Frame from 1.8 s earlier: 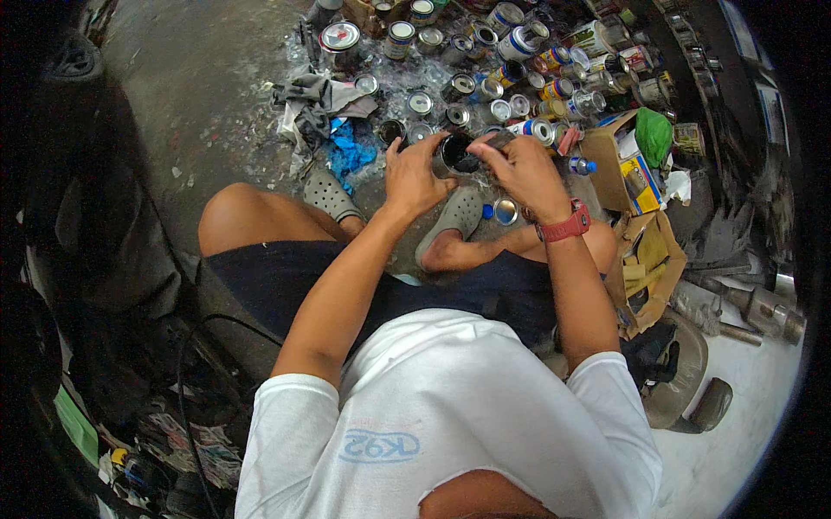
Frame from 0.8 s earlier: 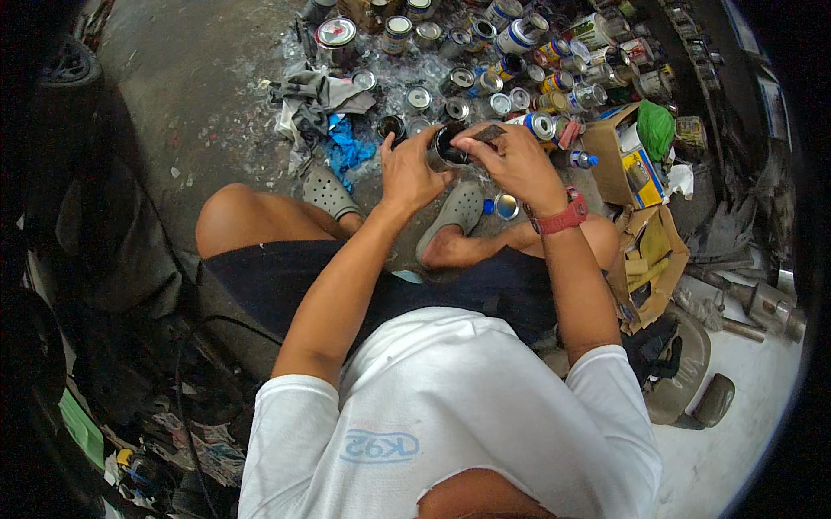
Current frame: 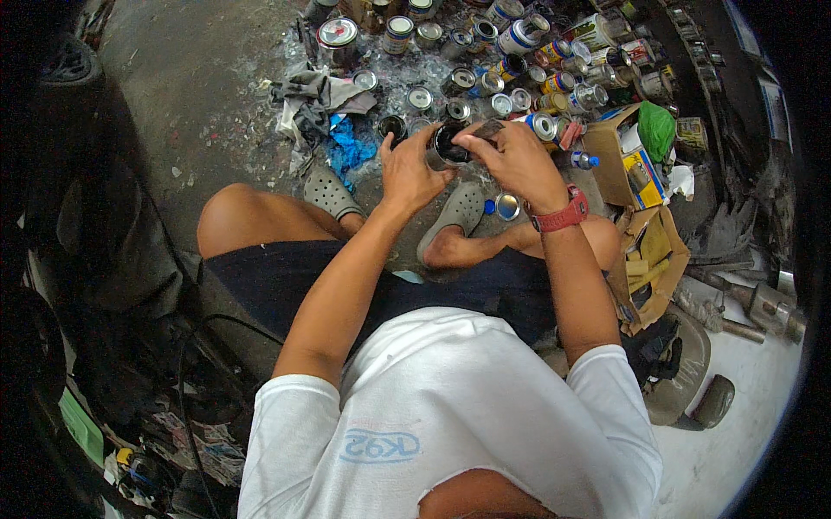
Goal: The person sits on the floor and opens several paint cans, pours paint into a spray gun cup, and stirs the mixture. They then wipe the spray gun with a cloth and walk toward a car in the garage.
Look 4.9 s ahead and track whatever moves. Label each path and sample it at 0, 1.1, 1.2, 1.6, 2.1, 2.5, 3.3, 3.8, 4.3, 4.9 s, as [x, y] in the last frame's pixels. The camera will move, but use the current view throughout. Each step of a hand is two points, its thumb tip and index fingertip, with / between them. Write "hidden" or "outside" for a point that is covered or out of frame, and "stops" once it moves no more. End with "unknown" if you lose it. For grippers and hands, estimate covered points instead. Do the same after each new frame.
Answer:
small cup of black paint: [449, 145] [455, 144] [455, 145] [455, 146] [444, 143] [430, 131] [453, 125] [450, 129] stops
flat metal stirring stick: [483, 132] [492, 127] [491, 129] [495, 129] [468, 121] [444, 100] [473, 95] [469, 104] [471, 108] [473, 113]
tall blue and white thinner can: [538, 126] [538, 126] [538, 126] [538, 126] [538, 126] [532, 131] [534, 115] [516, 130] stops
left hand: [459, 174]/[441, 126] [456, 170]/[444, 126] [455, 169]/[443, 125] [457, 173]/[445, 126] [455, 171]/[433, 125] [448, 154]/[417, 118] [462, 147]/[438, 107] [455, 152]/[432, 109] unknown
right hand: [469, 135]/[473, 134] [477, 126]/[484, 128] [474, 131]/[489, 138] [475, 125]/[478, 130] [503, 103]/[494, 110] [519, 130]/[553, 141] [522, 139]/[542, 88] [506, 156]/[509, 92] stops

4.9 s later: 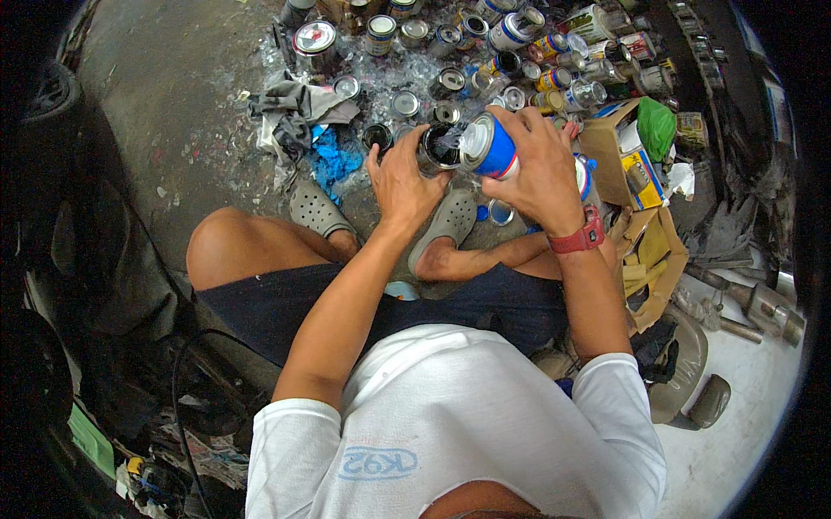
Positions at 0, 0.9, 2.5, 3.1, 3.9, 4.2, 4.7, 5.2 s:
small cup of black paint: [440, 148] [422, 142] [435, 182] [445, 154] stops
flat metal stirring stick: [461, 126] [446, 106] [462, 184] [458, 153] [456, 147] [456, 148] [461, 155] [474, 153]
tall blue and white thinner can: [510, 153] [541, 134] [526, 134] stops
spray gun with metal cup: hidden hidden hidden hidden outside outside outside [380, 45]
left hand: [449, 174]/[424, 126] [435, 164]/[405, 123] [434, 198]/[427, 164] [443, 171]/[432, 141] outside outside/[330, 2] outside [388, 93]/[371, 70]
right hand: [493, 176]/[497, 110] [536, 128]/[572, 129] [456, 179]/[454, 177] [458, 155]/[455, 149] [459, 155]/[455, 151] [461, 156]/[456, 151] [465, 158]/[460, 158] [460, 144]/[477, 146]

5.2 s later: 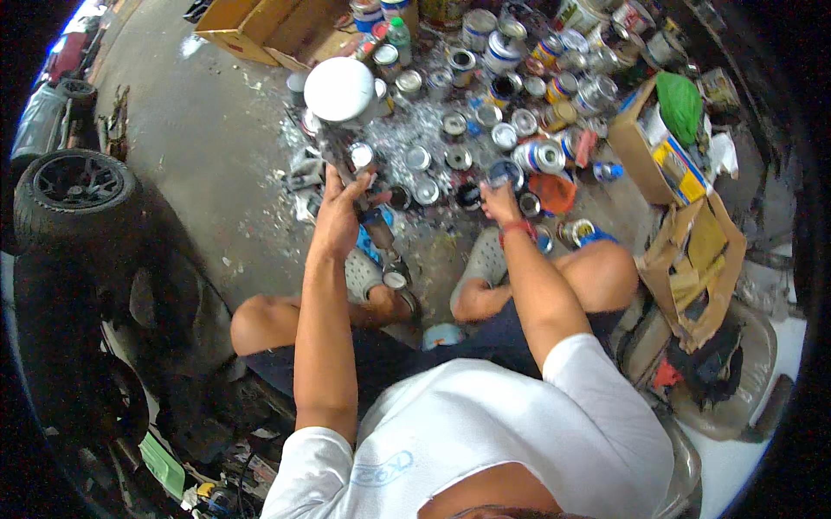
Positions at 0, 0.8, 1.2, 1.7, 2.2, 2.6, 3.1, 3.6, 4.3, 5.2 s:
spray gun with metal cup: [340, 136] [409, 210] [428, 214] [428, 220] [410, 214] [414, 216] [423, 210] [424, 207] [407, 209] [331, 212]
round spray gun cup lid: [339, 88] [434, 207] [452, 213] [542, 200] [529, 191] [527, 189] [527, 204] stops
small spray gun part: hidden hidden hidden hidden hidden hidden hidden hidden [419, 227] [402, 175]
left hand: [358, 179]/[345, 158] [413, 237]/[400, 228] [419, 241]/[408, 229] [417, 235]/[410, 226] [411, 233]/[408, 232] [413, 235]/[409, 234] [417, 230]/[414, 230] [416, 240]/[403, 225] [403, 234]/[397, 226] [318, 209]/[340, 204]
right hand: [474, 184]/[494, 180] [426, 230]/[428, 188] [449, 235]/[448, 198] [539, 186]/[561, 201] [527, 208]/[538, 205] [523, 194]/[531, 189] [518, 209]/[524, 208] [435, 244]/[445, 212] [418, 236]/[417, 217] [395, 188]/[387, 166]

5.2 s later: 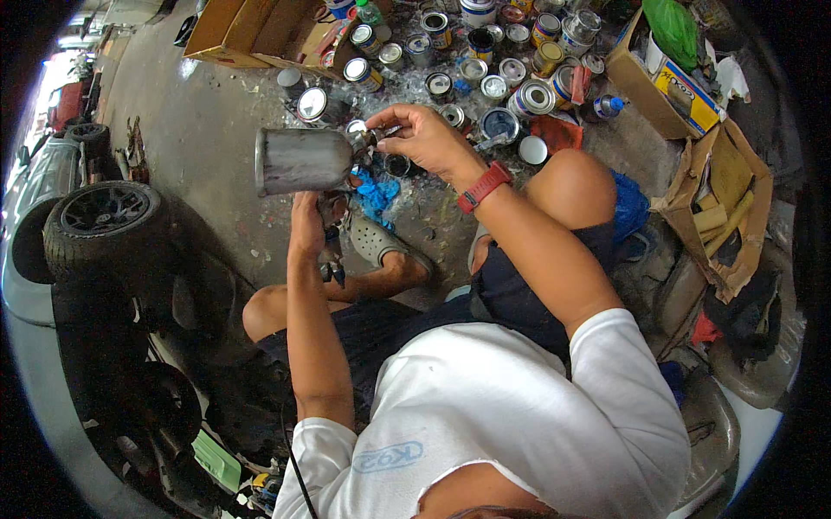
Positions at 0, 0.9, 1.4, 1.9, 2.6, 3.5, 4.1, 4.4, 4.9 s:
spray gun with metal cup: [325, 175] [303, 189] [291, 182] [306, 178] [318, 183] [324, 180] [357, 199] [363, 209] [367, 216]
small spray gun part: [384, 131] [443, 81] [401, 117] [370, 135] hidden [385, 133] hidden hidden hidden
left hand: [310, 173]/[335, 168] [291, 196]/[315, 210] [283, 189]/[312, 177] [300, 182]/[325, 177] [313, 193]/[335, 191] [322, 189]/[343, 185] [347, 211]/[353, 213] [351, 220]/[345, 201] [365, 230]/[346, 203]
right hand: [379, 144]/[369, 125] [427, 86]/[432, 69] [389, 131]/[383, 112] [376, 152]/[366, 132] [373, 153]/[371, 138] [377, 140]/[369, 135] [388, 127]/[387, 151] [393, 129]/[396, 155] [395, 135]/[408, 163]

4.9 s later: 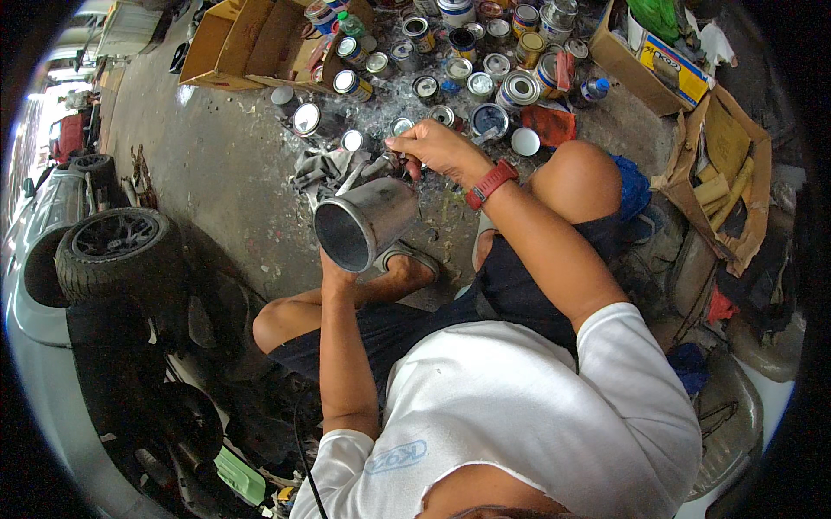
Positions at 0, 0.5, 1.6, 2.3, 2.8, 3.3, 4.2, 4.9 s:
flat metal stirring stick: hidden hidden hidden hidden hidden [464, 143] [477, 141] [502, 146]
spray gun with metal cup: [366, 221] [374, 228] [398, 214] [292, 213] [275, 205] [295, 209] [315, 195] [320, 190]
left hand: [365, 235]/[345, 210] [367, 234]/[352, 216] [391, 213]/[378, 195] [292, 223]/[316, 219] [275, 214]/[300, 211] [295, 218]/[320, 220] [316, 204]/[336, 199] [323, 201]/[350, 196]
right hand: [382, 139]/[398, 165] [374, 156]/[396, 178] [386, 153]/[398, 169] [389, 119]/[387, 132] [385, 120]/[385, 133] [444, 62]/[434, 70] [465, 140]/[471, 139] [525, 141]/[519, 141]

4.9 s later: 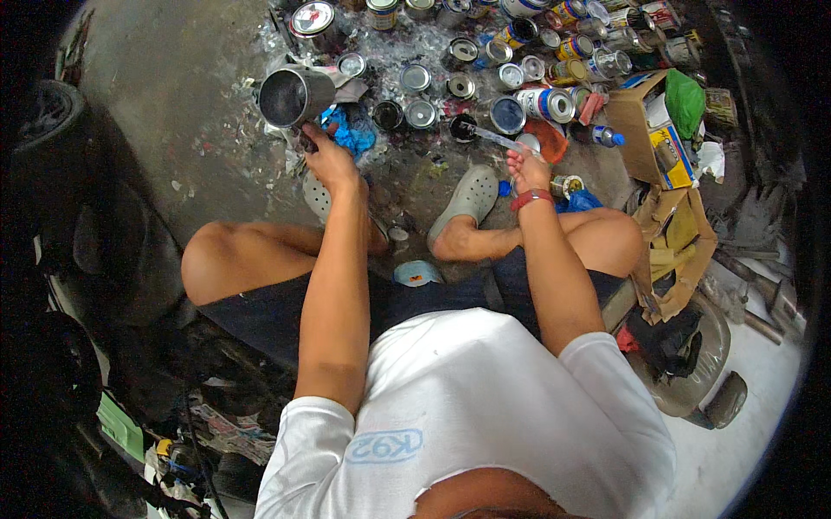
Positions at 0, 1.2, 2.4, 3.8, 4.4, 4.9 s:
flat metal stirring stick: [495, 138] [481, 126] [478, 131] [448, 137] [449, 133] [467, 122]
spray gun with metal cup: [301, 108] [328, 111] [429, 121] outside [459, 4] [368, 118]
left hand: [303, 122]/[331, 127] [332, 128]/[329, 132] [413, 159]/[396, 123] outside outside [374, 143]/[367, 150]
right hand: [524, 145]/[516, 142] [479, 125]/[479, 124] [493, 128]/[488, 126] [458, 136]/[458, 131] [457, 138]/[454, 132] [476, 125]/[469, 122]

